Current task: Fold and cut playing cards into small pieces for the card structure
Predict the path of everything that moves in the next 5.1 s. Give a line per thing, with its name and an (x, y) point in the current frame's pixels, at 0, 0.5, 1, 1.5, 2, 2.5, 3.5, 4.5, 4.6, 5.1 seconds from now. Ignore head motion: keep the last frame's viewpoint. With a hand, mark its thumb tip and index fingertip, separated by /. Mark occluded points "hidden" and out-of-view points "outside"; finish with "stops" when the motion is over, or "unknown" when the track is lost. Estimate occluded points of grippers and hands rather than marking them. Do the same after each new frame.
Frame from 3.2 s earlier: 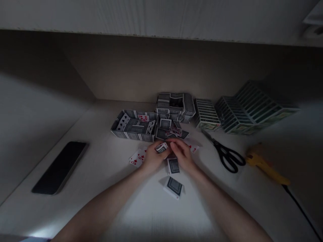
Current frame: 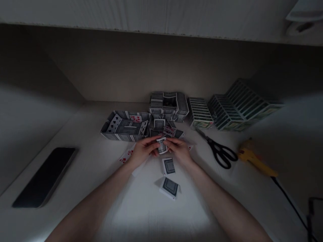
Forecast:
left hand: (160, 145)/(161, 137) (162, 145)/(161, 141) (162, 143)/(158, 143) (163, 144)/(158, 144) (163, 146)/(159, 146) stops
right hand: (164, 142)/(164, 140) (164, 143)/(165, 142) (165, 142)/(165, 143) (163, 143)/(164, 145) stops

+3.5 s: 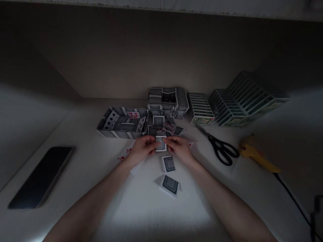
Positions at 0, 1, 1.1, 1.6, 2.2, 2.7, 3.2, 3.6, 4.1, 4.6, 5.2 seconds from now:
left hand: (162, 143)/(157, 144) (163, 143)/(157, 144) (163, 143)/(157, 144) (163, 144)/(157, 145) (164, 144)/(157, 147) (163, 143)/(156, 148) (163, 143)/(156, 147) (164, 145)/(160, 147) (162, 143)/(161, 145) (154, 142)/(159, 135) (157, 139)/(156, 134)
right hand: (163, 139)/(165, 145) (164, 139)/(165, 144) (164, 139)/(165, 144) (163, 139)/(165, 144) (163, 140)/(164, 144) (163, 141)/(164, 143) (162, 142)/(164, 143) (165, 138)/(167, 140) (165, 138)/(167, 139) (165, 139)/(166, 138) (161, 142)/(164, 140)

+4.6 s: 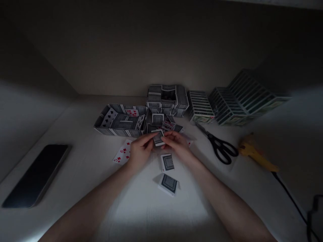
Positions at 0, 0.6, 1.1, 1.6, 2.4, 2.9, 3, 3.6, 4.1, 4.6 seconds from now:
red diamond playing card with dark patterned back: (158, 138) (157, 138) (160, 139) (160, 140) (162, 141) stops
left hand: (153, 141)/(158, 134) (156, 138)/(155, 133) (159, 142)/(157, 141) (156, 139)/(157, 142) (159, 140)/(160, 139) (160, 140)/(161, 139) (160, 140)/(161, 139) (160, 142)/(159, 141) stops
right hand: (164, 138)/(165, 136) (160, 140)/(163, 139) (161, 139)/(164, 140) (161, 139)/(166, 141) (163, 139)/(168, 141) stops

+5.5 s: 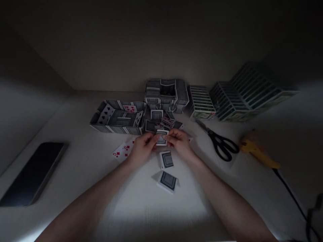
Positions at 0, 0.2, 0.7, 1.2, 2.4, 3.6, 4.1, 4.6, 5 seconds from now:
right hand: (163, 136)/(169, 138) (162, 136)/(169, 138) (163, 135)/(169, 137) (164, 135)/(170, 138) (163, 136)/(168, 139) (161, 136)/(167, 141) (163, 134)/(169, 139) (161, 137)/(163, 135) (161, 140)/(163, 142)

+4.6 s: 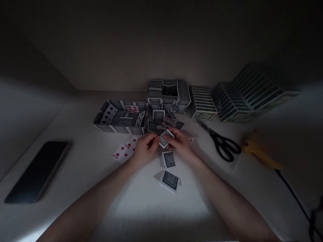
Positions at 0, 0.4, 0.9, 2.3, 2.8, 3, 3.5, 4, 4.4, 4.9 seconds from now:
red diamond playing card with dark patterned back: (166, 138) (166, 143) (165, 141) (164, 143) (162, 143) stops
right hand: (164, 136)/(165, 135) (163, 139)/(165, 142) (164, 137)/(164, 138) (162, 140)/(162, 141) stops

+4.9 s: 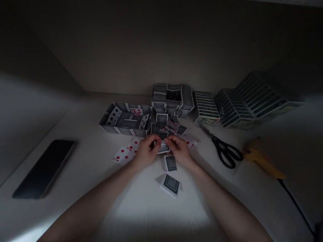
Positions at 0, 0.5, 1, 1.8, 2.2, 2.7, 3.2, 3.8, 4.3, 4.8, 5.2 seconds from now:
left hand: (160, 141)/(161, 145) (161, 141)/(161, 145) (161, 141)/(161, 144) (162, 141)/(161, 145) (162, 141)/(162, 145) (163, 142)/(163, 145) (157, 136)/(158, 139) (161, 139)/(163, 136) (163, 139)/(163, 137) (162, 138)/(162, 134) (162, 140)/(164, 136)
right hand: (165, 140)/(166, 144) (165, 140)/(167, 145) (165, 140)/(169, 146) (166, 140)/(168, 146) (166, 140)/(168, 148) (166, 141)/(169, 148) (163, 142)/(165, 147) (168, 138)/(168, 138) (168, 137)/(169, 137) (167, 138)/(166, 140) (167, 137)/(165, 140)

